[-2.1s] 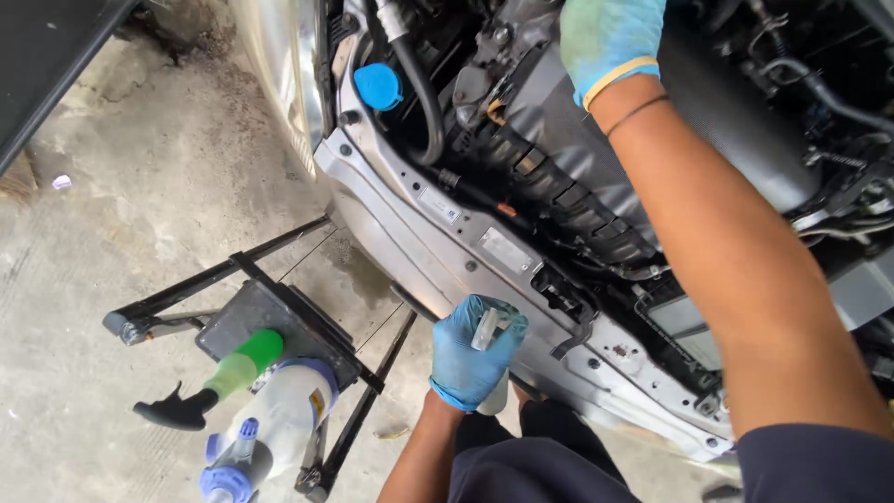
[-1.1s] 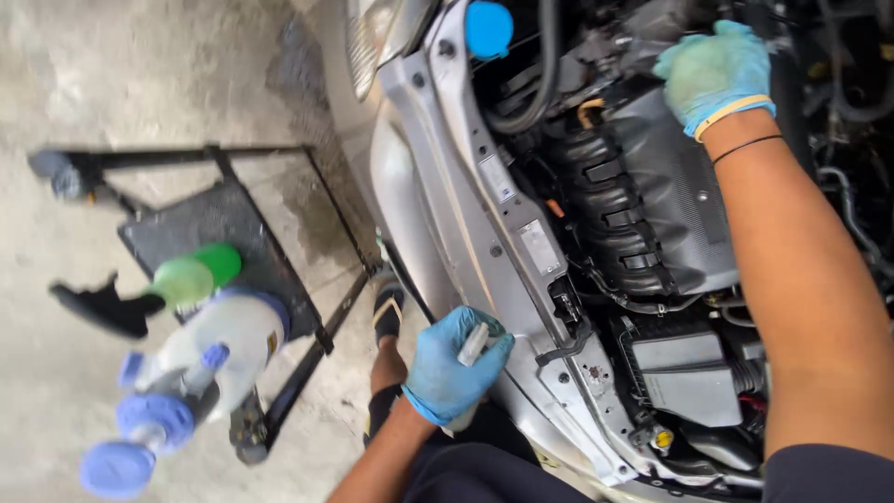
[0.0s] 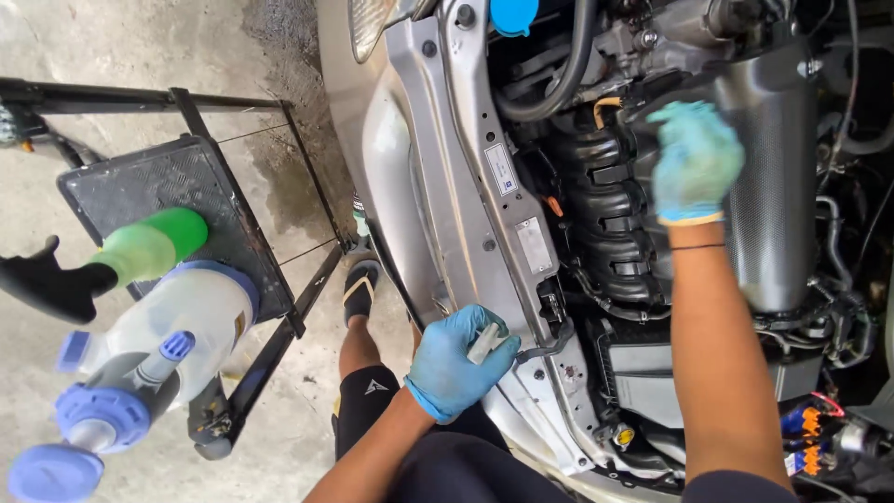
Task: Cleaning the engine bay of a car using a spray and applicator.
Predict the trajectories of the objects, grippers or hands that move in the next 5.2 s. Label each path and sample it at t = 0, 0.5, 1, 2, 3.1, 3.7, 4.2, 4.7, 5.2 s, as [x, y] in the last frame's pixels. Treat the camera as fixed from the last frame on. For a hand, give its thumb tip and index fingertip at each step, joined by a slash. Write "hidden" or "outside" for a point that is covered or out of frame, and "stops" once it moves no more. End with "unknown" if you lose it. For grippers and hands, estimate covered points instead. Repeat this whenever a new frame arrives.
small translucent spray bottle: [475, 366] [494, 378] [450, 374] [529, 368] [509, 405] [522, 414] [558, 412] [510, 401] [506, 395]
round black foam applicator pad: [677, 123] [658, 113] [701, 196] [666, 147] [635, 234] [658, 183] [629, 218] [625, 249] [720, 282]
left hand: [519, 347]/[501, 341] [533, 359]/[512, 349] [497, 343]/[484, 339] [570, 357]/[553, 350] [559, 382]/[543, 373] [565, 391]/[550, 383] [598, 383]/[581, 378] [543, 366]/[538, 359] [539, 367]/[536, 360]
right hand: [660, 132]/[647, 130] [635, 112]/[633, 110] [666, 202]/[662, 182] [659, 182]/[660, 149] [618, 248]/[626, 226] [650, 210]/[642, 182] [617, 236]/[619, 203] [626, 267]/[620, 239] [675, 277]/[698, 262]

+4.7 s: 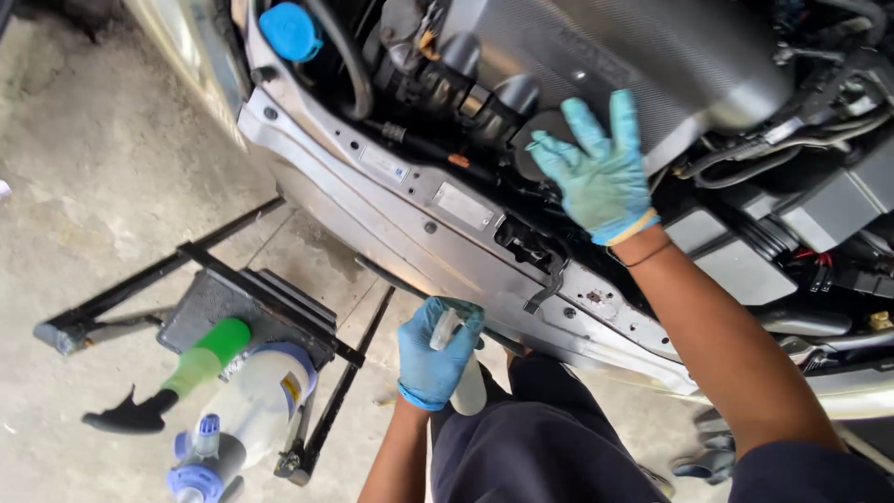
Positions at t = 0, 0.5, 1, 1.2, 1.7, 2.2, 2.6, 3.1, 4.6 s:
small translucent spray bottle: [460, 366] [458, 361] [429, 371] [448, 374] [451, 383] [442, 396] [457, 393] [435, 388] [443, 390]
round black foam applicator pad: [550, 147] [651, 122] [567, 192] [529, 149] [548, 157] [518, 161] [505, 138] [562, 199] [577, 190]
left hand: [482, 319]/[477, 314] [483, 321]/[479, 315] [451, 330]/[448, 324] [470, 333]/[465, 324] [475, 345]/[469, 341] [467, 355]/[466, 355] [484, 354]/[474, 353] [457, 347]/[454, 344] [474, 358]/[467, 352]
right hand: [563, 162]/[539, 141] [603, 146]/[610, 117] [572, 219]/[556, 193] [533, 184]/[517, 158] [552, 189]/[536, 166] [517, 189]/[516, 176] [501, 160]/[508, 152] [578, 204]/[552, 187] [585, 225]/[571, 205]

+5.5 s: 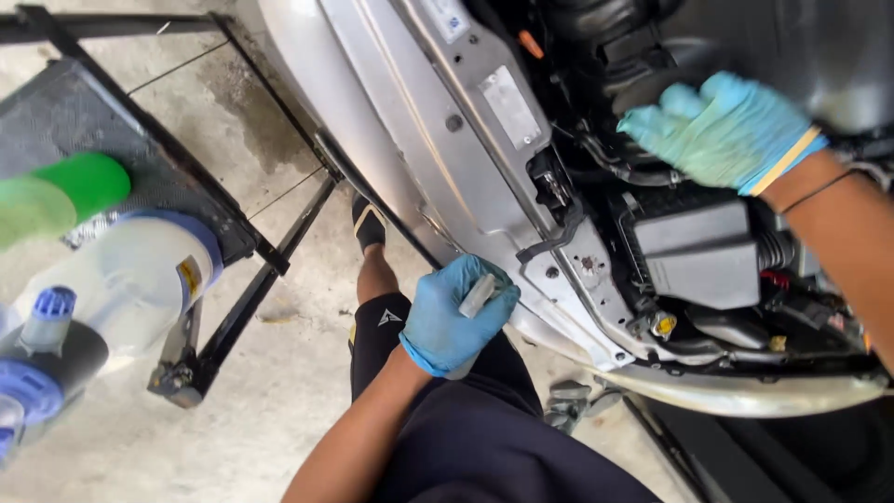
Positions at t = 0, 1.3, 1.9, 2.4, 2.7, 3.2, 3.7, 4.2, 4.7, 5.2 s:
small translucent spray bottle: [467, 330] [469, 327] [419, 342] [524, 367] [541, 364] [569, 347] [565, 388] [534, 399] [512, 430] [497, 418]
round black foam applicator pad: [657, 101] [626, 114] [712, 157] [600, 142] [576, 137] [622, 136] [775, 124] [734, 152] [815, 115] [814, 157]
left hand: [509, 288]/[498, 280] [515, 303]/[502, 297] [466, 300]/[454, 294] [572, 312]/[561, 307] [579, 311]/[577, 302] [610, 293]/[607, 286] [606, 324]/[611, 308] [572, 344]/[573, 333] [547, 398]/[545, 392] [535, 376]/[537, 368]
right hand: [672, 126]/[636, 106] [623, 144]/[607, 129] [698, 185]/[688, 152] [608, 135]/[608, 152] [578, 119]/[585, 112] [616, 136]/[606, 139] [710, 172]/[784, 116] [690, 192]/[746, 155] [750, 142]/[846, 131] [759, 184]/[853, 172]

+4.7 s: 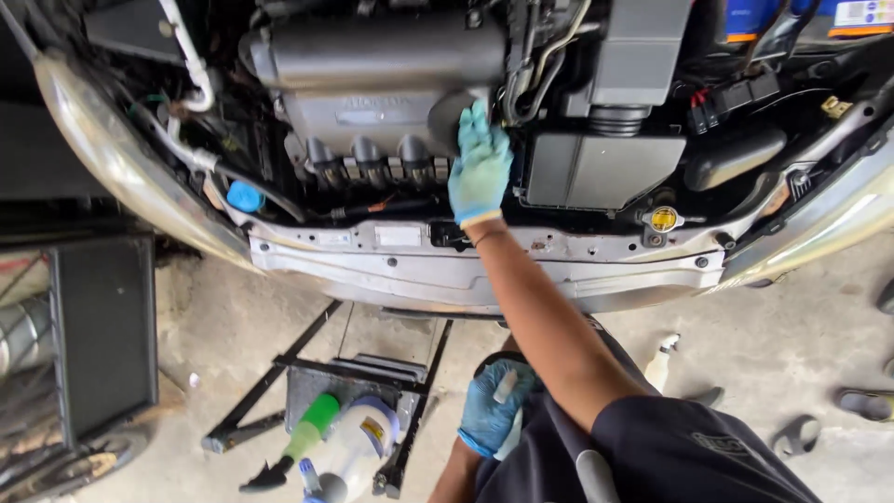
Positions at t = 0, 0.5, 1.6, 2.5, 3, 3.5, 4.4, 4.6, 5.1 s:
small translucent spray bottle: [507, 416] [488, 415] [481, 397] [482, 418] [472, 414] [472, 422] [470, 399] [473, 386] [476, 370]
round black foam applicator pad: [457, 122] [487, 126] [484, 126] [471, 114] [485, 89] [428, 166] [508, 102] [488, 30] [503, 74]
left hand: [523, 379]/[526, 375] [502, 370]/[505, 364] [493, 360]/[495, 354] [493, 361]/[493, 354] [479, 365]/[480, 358] [478, 375]/[478, 368] [478, 351]/[478, 343] [480, 342]/[481, 336] [487, 320]/[489, 312]
right hand: [462, 154]/[470, 113] [498, 155]/[507, 110] [474, 174]/[477, 121] [455, 127]/[472, 107] [480, 92]/[490, 85] [436, 195]/[430, 154] [504, 119]/[511, 108] [504, 58]/[496, 20] [501, 103]/[482, 64]

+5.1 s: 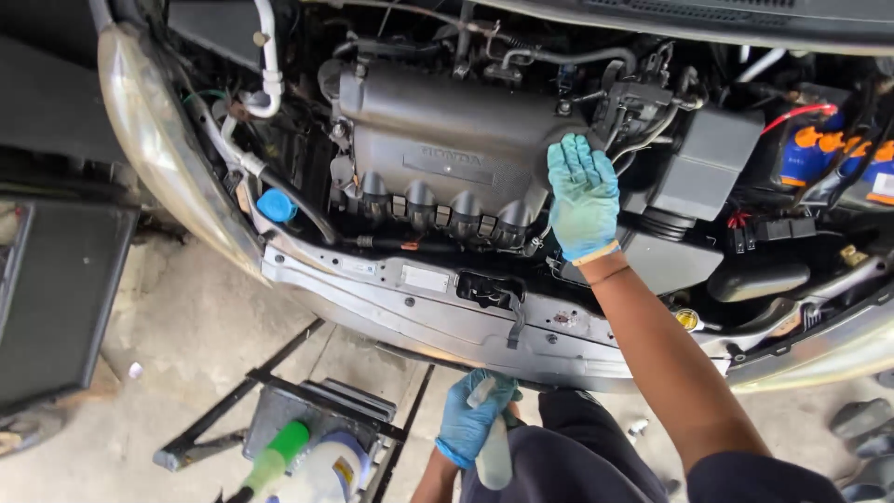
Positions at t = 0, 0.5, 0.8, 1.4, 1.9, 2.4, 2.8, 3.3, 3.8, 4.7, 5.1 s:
small translucent spray bottle: [490, 440] [503, 442] [492, 424] [488, 434] [479, 428] [470, 434] [485, 413] [471, 412] [474, 391] [368, 317] [384, 299]
round black foam applicator pad: [570, 156] [472, 90] [553, 58] [544, 64] [581, 57] [666, 70] [525, 338] [519, 306] [506, 331] [478, 301] [465, 268]
left hand: [509, 389]/[511, 381] [520, 394]/[520, 386] [510, 382]/[511, 376] [504, 383]/[507, 376] [491, 389]/[490, 378] [479, 384]/[484, 380] [505, 366]/[505, 371] [506, 372]/[498, 359] [505, 365]/[484, 360] [378, 289]/[359, 293] [387, 285]/[365, 279]
right hand: [560, 181]/[552, 143] [488, 105]/[455, 68] [576, 60]/[555, 46] [534, 66]/[529, 34] [588, 62]/[592, 55] [668, 88]/[679, 85] [535, 355]/[526, 335] [521, 319]/[514, 303] [506, 341]/[502, 316] [480, 307]/[478, 291] [466, 261]/[468, 236]

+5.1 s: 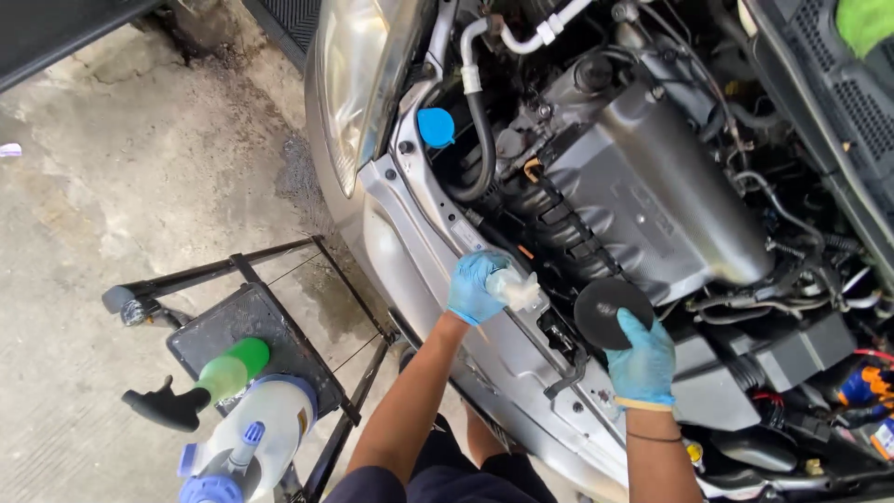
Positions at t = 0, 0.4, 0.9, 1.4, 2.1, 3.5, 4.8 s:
small translucent spray bottle: [508, 288] [525, 271] [540, 261] stops
round black foam applicator pad: [613, 313] [655, 6] outside outside outside outside outside
right hand: [628, 309]/[633, 288] [662, 2]/outside [546, 11]/outside [525, 24]/outside [507, 24]/outside outside [537, 23]/outside

